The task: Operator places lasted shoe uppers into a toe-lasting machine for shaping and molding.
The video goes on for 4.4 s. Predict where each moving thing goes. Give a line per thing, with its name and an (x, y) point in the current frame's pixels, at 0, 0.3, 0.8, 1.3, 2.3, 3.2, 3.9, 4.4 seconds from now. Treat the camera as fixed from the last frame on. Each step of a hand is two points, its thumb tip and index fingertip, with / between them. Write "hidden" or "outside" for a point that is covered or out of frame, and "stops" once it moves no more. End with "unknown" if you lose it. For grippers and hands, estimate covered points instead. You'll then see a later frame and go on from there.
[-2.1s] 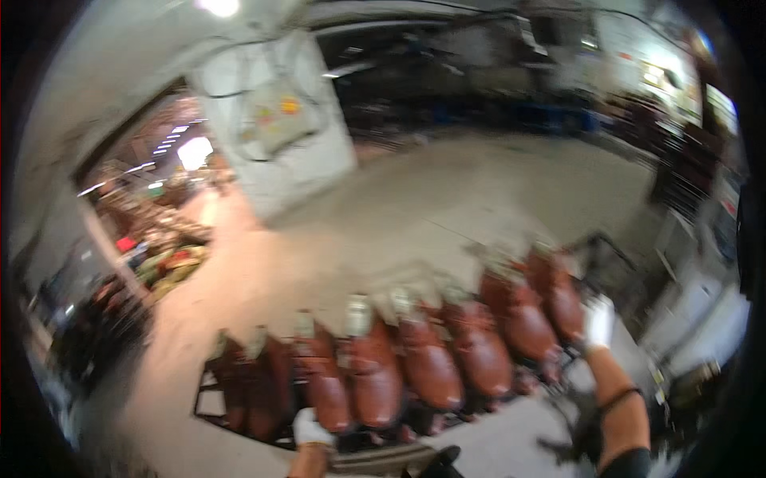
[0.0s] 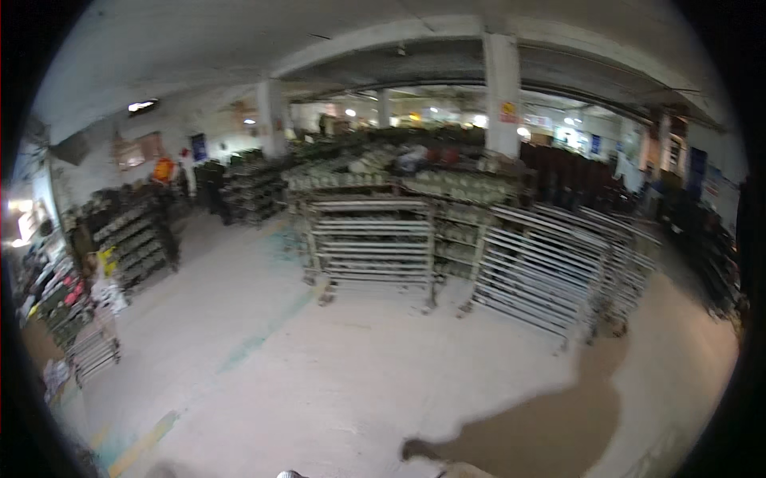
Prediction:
gray metal rolling rack: (371, 249) (371, 249) (371, 249) (371, 249) (365, 233) (273, 293) (218, 420) outside
white plastic stool: hidden hidden hidden hidden hidden (427, 433) outside hidden
left hand: outside (290, 463)/(286, 468) (285, 387)/(285, 391) (294, 331)/(293, 333) (371, 327)/(371, 332) (323, 391)/(331, 400) outside unknown
right hand: outside (459, 465)/(463, 464) (400, 377)/(403, 381) (363, 241)/(370, 240) (347, 201)/(352, 203) (293, 256)/(301, 254) (207, 383)/(213, 374) unknown

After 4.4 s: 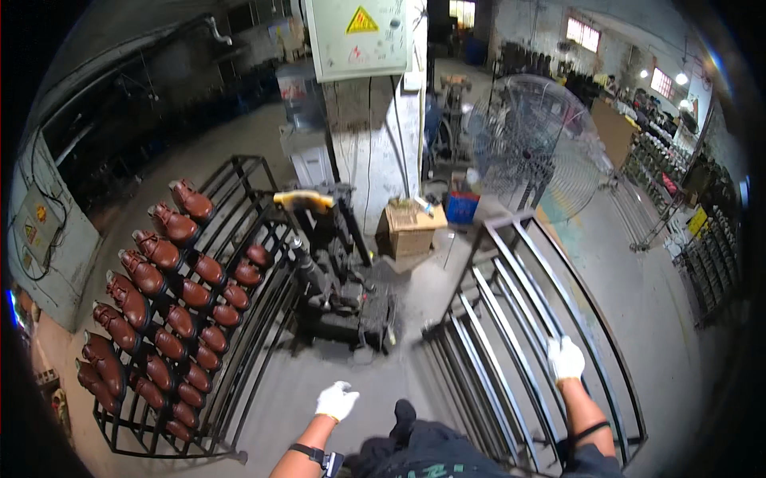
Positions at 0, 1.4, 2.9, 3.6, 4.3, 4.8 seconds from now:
gray metal rolling rack: (533, 347) (245, 187) stops
brown leather shoe: (191, 200) (191, 200) (274, 245) (272, 234) (267, 239) (272, 262)
left hand: (358, 396)/(348, 388) (242, 306)/(242, 307) (271, 283)/(276, 281) (263, 233)/(267, 227) (257, 237)/(263, 228) (269, 275)/(265, 259)
right hand: (552, 341)/(560, 349) (222, 187)/(240, 172) (270, 228)/(295, 209) (246, 216)/(270, 192) (259, 234)/(268, 231) (273, 265)/(271, 267)

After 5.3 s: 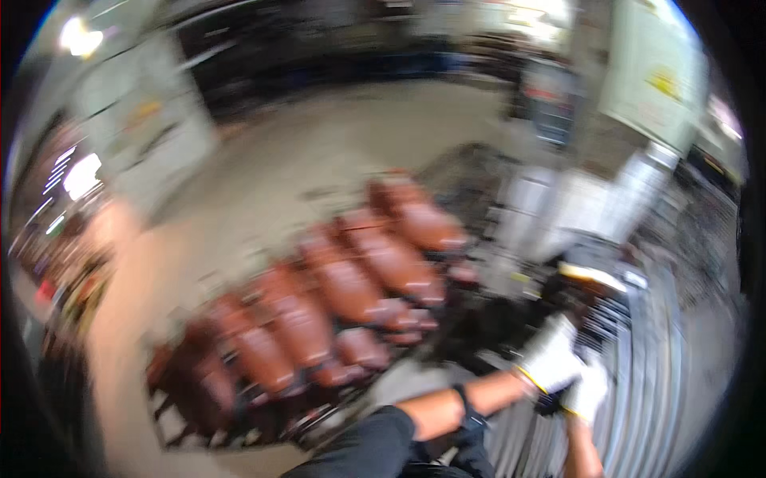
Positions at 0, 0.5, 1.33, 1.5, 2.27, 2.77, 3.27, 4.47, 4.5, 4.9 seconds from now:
brown leather shoe: (584, 347) (546, 407) (424, 397) (490, 390) (514, 341) (455, 199) (455, 185) stops
brown leather shoe: (419, 215) (419, 215) (419, 215) (419, 215) (419, 215) (419, 215) (419, 215) (413, 224) (418, 225) (400, 218)
green plastic shoe last: hidden (551, 322) (551, 322) (551, 322) (551, 322) (563, 339) (631, 315) hidden hidden hidden
left hand: (589, 360)/(586, 329) (573, 413)/(582, 397) (430, 382)/(425, 360) (494, 409)/(493, 382) (532, 341)/(513, 327) (464, 130)/(452, 131) (581, 355)/(588, 342) (442, 198)/(385, 185) (438, 193)/(382, 182) (399, 186)/(386, 195)
right hand: (583, 368)/(588, 359) (531, 424)/(548, 396) (445, 430)/(469, 367) (487, 423)/(491, 380) (558, 348)/(550, 311) (576, 296)/(603, 259) (655, 296)/(650, 284) (609, 349)/(617, 334) (602, 349)/(609, 335) (532, 346)/(533, 333)

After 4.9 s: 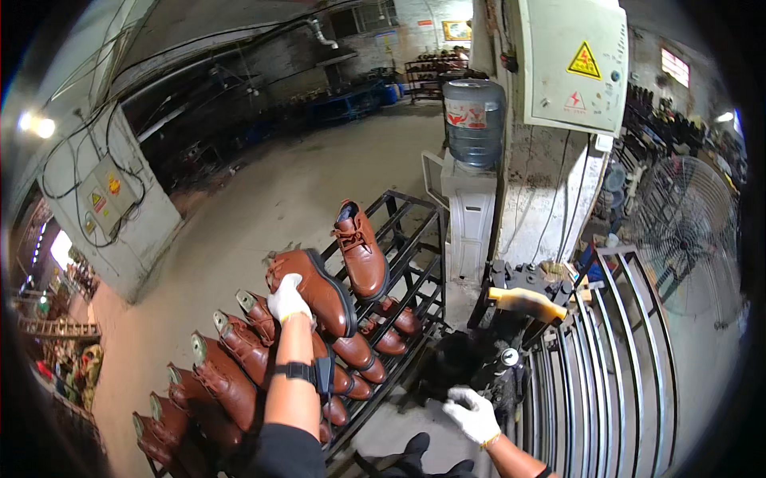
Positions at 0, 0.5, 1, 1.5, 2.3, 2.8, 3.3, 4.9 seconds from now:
brown leather shoe: (316, 290) (479, 397) (530, 384) (509, 377) (499, 377) (499, 364) (520, 381) (334, 257)
left hand: (293, 273)/(289, 279) (459, 395)/(455, 393) (491, 368)/(500, 372) (510, 363)/(505, 340) (511, 377)/(519, 364) (495, 415)/(497, 398) (509, 424)/(486, 393) (415, 330)/(408, 332)
right hand: (445, 407)/(449, 392) (488, 381)/(525, 344) (515, 345)/(539, 321) (525, 352)/(534, 338) (522, 379)/(521, 368) (512, 403)/(511, 398) (488, 368)/(506, 339) (528, 379)/(554, 329)

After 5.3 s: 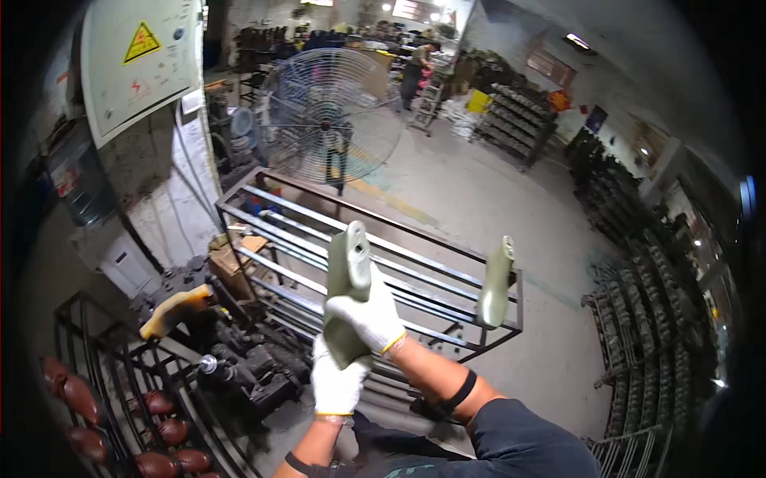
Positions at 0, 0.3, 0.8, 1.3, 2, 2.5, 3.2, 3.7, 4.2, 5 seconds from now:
brown leather shoe: (79, 398) (79, 398) (79, 398) (99, 422) (85, 423) stops
brown leather shoe: (89, 445) (89, 445) (89, 445) (89, 445) hidden (208, 468) (254, 388) (237, 406) (225, 408) (232, 418)
green plastic shoe last: (348, 296) (458, 285) hidden hidden hidden (482, 271) stops
left hand: (360, 363)/(339, 338) (285, 387)/(267, 368) unknown
right hand: (332, 307)/(351, 268) (441, 274)/(457, 268) (374, 288)/(381, 267) (370, 270)/(384, 270) (272, 324)/(266, 309) (201, 464)/(174, 400) (191, 399)/(185, 344) (206, 411)/(208, 396) (206, 408)/(209, 389) (248, 446)/(245, 417)

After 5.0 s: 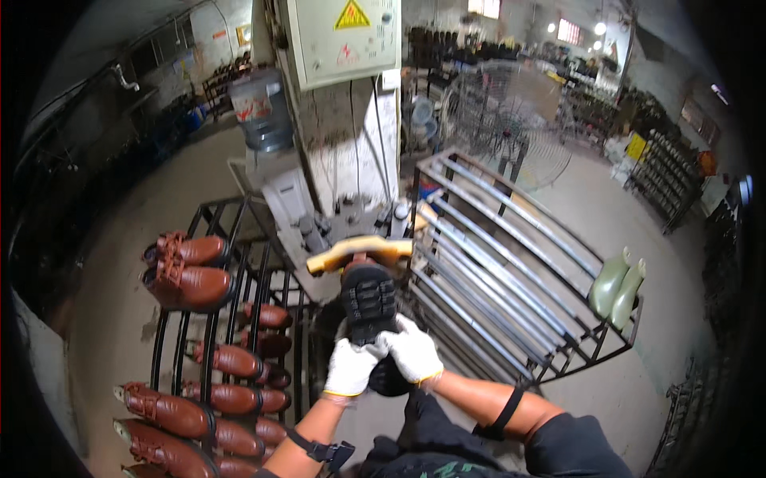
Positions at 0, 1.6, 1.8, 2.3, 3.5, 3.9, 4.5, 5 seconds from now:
brown leather shoe: (373, 323) (335, 473) (361, 474) (320, 453) (194, 326) stops
brown leather shoe: (168, 412) (168, 412) (168, 412) (168, 412) (168, 412) (168, 412) (268, 379) (358, 449)
green plastic shoe last: hidden (378, 323) (378, 323) (378, 323) (509, 277) (612, 259) (586, 255) (586, 255)
left hand: (386, 340)/(372, 313) (319, 471)/(311, 460) outside/(353, 457) (310, 467)/(298, 472) (481, 347)/(468, 324) (222, 344)/(205, 340) (228, 381)/(214, 383) (328, 420)/(325, 407)
right hand: (379, 348)/(388, 325) outside/(351, 436) outside/(366, 438) (355, 417)/(335, 372) (503, 260)/(517, 241) (602, 247)/(617, 241) (317, 342)/(296, 354) (360, 405)/(348, 408)

